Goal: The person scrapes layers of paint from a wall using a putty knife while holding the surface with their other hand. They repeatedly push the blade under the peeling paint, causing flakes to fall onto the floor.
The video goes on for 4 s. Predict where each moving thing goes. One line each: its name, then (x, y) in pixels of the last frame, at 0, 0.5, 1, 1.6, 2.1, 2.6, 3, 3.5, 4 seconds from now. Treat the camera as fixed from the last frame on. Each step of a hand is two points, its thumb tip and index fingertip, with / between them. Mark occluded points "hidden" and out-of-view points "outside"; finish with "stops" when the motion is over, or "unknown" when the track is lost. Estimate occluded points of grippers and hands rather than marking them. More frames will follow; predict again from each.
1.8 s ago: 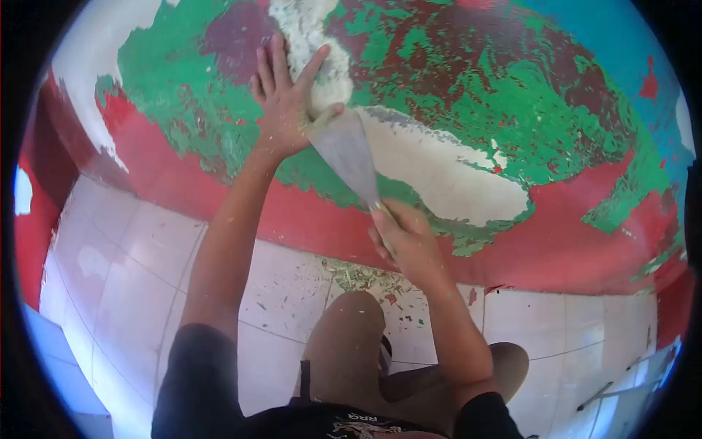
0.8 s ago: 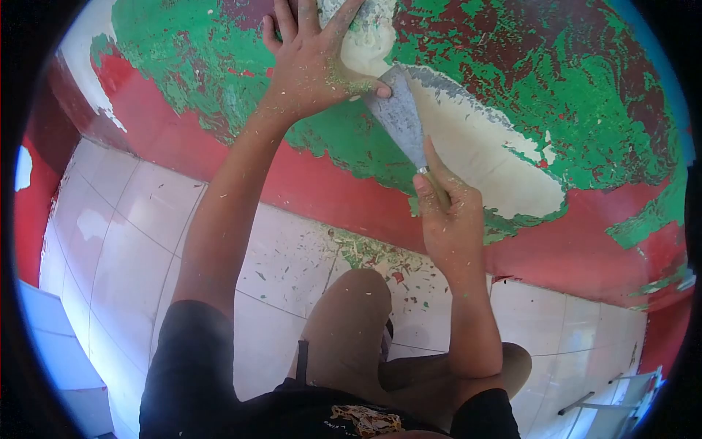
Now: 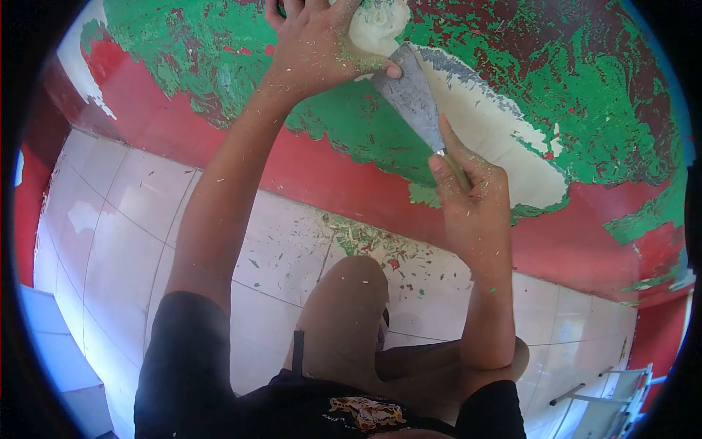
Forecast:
metal putty knife with pale green handle: (424, 121) (416, 123) (415, 115) (412, 128) (433, 121) (437, 116) (434, 122) stops
right hand: (431, 158)/(441, 124) (421, 164)/(433, 129) (427, 153)/(435, 118) (415, 167)/(429, 135) (447, 157)/(450, 113) (451, 148)/(452, 109) (446, 158)/(447, 122) stops

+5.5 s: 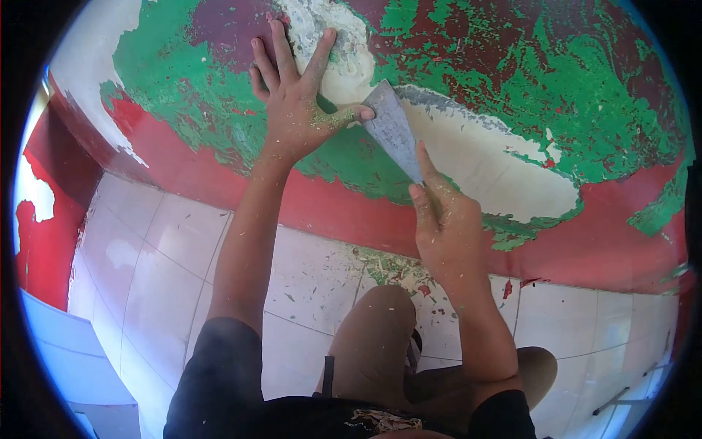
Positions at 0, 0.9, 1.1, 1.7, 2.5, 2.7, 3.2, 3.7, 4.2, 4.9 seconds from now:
metal putty knife with pale green handle: (404, 154) (397, 159) (394, 159) (416, 153) (400, 158) (406, 154) (393, 160) (412, 192) (463, 200) (565, 229)
right hand: (415, 188)/(421, 146) (408, 191)/(416, 152) (406, 190)/(413, 153) (436, 180)/(427, 148) (414, 188)/(418, 151) (421, 183)/(424, 145) (404, 189)/(409, 152) (424, 222)/(432, 185) (460, 226)/(448, 221) (554, 236)/(537, 236)

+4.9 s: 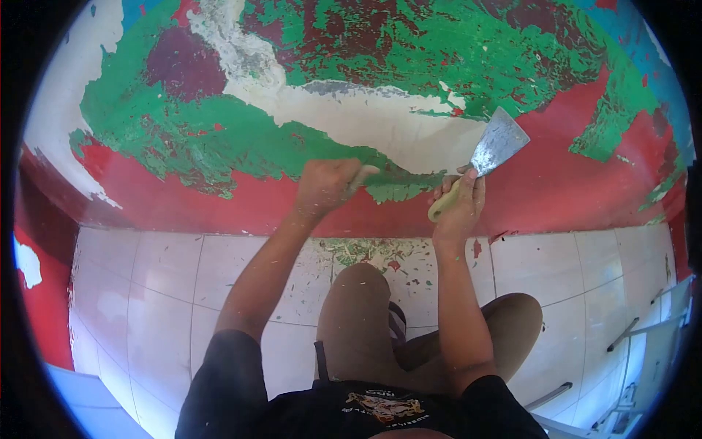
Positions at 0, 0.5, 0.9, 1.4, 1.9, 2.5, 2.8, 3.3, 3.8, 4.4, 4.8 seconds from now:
metal putty knife with pale green handle: (484, 161) (464, 164) (435, 158) (405, 154) (408, 155) (413, 155) (426, 155) (419, 154) (450, 148) (424, 152) (424, 150)
left hand: (355, 175)/(361, 167) (270, 309)/(269, 304) (287, 213)/(277, 194) (410, 127)/(366, 47) (408, 121)/(361, 45) (408, 120)/(360, 45) (410, 120)/(362, 44) (409, 117)/(356, 44) (412, 121)/(366, 44) (411, 118)/(362, 45) unknown
right hand: (474, 169)/(459, 174) (453, 172)/(444, 175) (430, 170)/(416, 168) (410, 171)/(399, 159) (404, 187)/(416, 165) (413, 184)/(420, 165) (431, 179)/(439, 160) (421, 181)/(427, 163) (457, 175)/(461, 152) (426, 179)/(434, 160) (427, 175)/(433, 159)

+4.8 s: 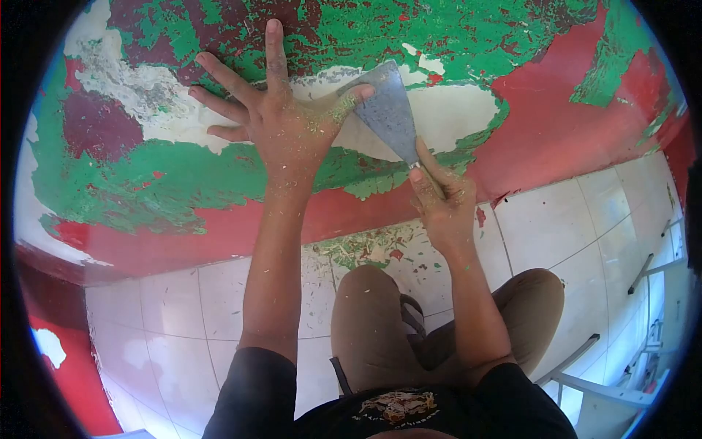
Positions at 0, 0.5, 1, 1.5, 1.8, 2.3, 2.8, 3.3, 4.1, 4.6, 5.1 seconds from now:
metal putty knife with pale green handle: (400, 137) (409, 137) (393, 140) (388, 125) (386, 138) (396, 147) (416, 140) (401, 139) (396, 140) (383, 166) (390, 150)
right hand: (411, 171)/(414, 145) (420, 175)/(424, 142) (399, 177)/(404, 148) (399, 158)/(406, 128) (390, 173)/(396, 144) (407, 185)/(412, 148) (429, 170)/(434, 140) (414, 172)/(416, 141) (406, 177)/(411, 144) (390, 197)/(395, 167) (400, 182)/(402, 155)

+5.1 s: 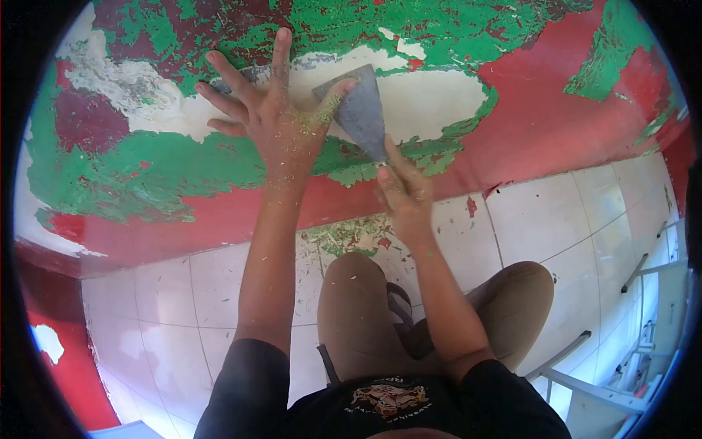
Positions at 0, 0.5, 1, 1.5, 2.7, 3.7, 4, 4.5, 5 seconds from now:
metal putty knife with pale green handle: (370, 136) (350, 174) (367, 167) (404, 140) (432, 159) (434, 160) (430, 161) (429, 162) (423, 164)
left hand: (353, 92)/(293, 35) (354, 187)/(343, 149) (269, 171)/(219, 165) (322, 180)/(246, 152) (415, 154)/(347, 179) (419, 161)/(347, 178) (421, 161)/(344, 178) (401, 155)/(357, 176) (407, 158)/(341, 177)
right hand: (378, 169)/(383, 142) (359, 196)/(362, 187) (368, 189)/(357, 191) (426, 176)/(426, 146) (450, 180)/(442, 157) (449, 183)/(443, 159) (444, 181)/(439, 158) (442, 184)/(440, 160) (437, 189)/(433, 164)

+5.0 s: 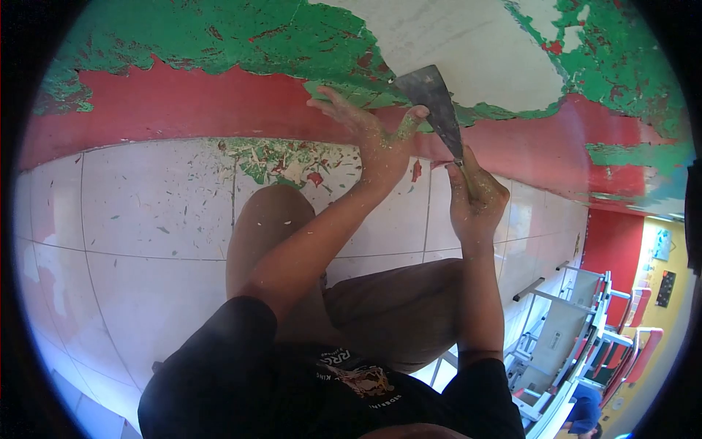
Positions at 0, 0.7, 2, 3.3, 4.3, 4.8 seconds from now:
metal putty knife with pale green handle: (449, 132) (461, 134) (415, 118) (470, 129) (451, 132) (457, 132)
left hand: (425, 110)/(320, 91) (428, 113)/(341, 96) (408, 98)/(333, 100) (434, 102)/(326, 95) (413, 103)/(328, 93) (435, 103)/(325, 94)
right hand: (450, 167)/(463, 138) (463, 170)/(474, 149) (428, 162)/(435, 130) (475, 159)/(487, 132) (456, 165)/(466, 143) (459, 166)/(473, 142)

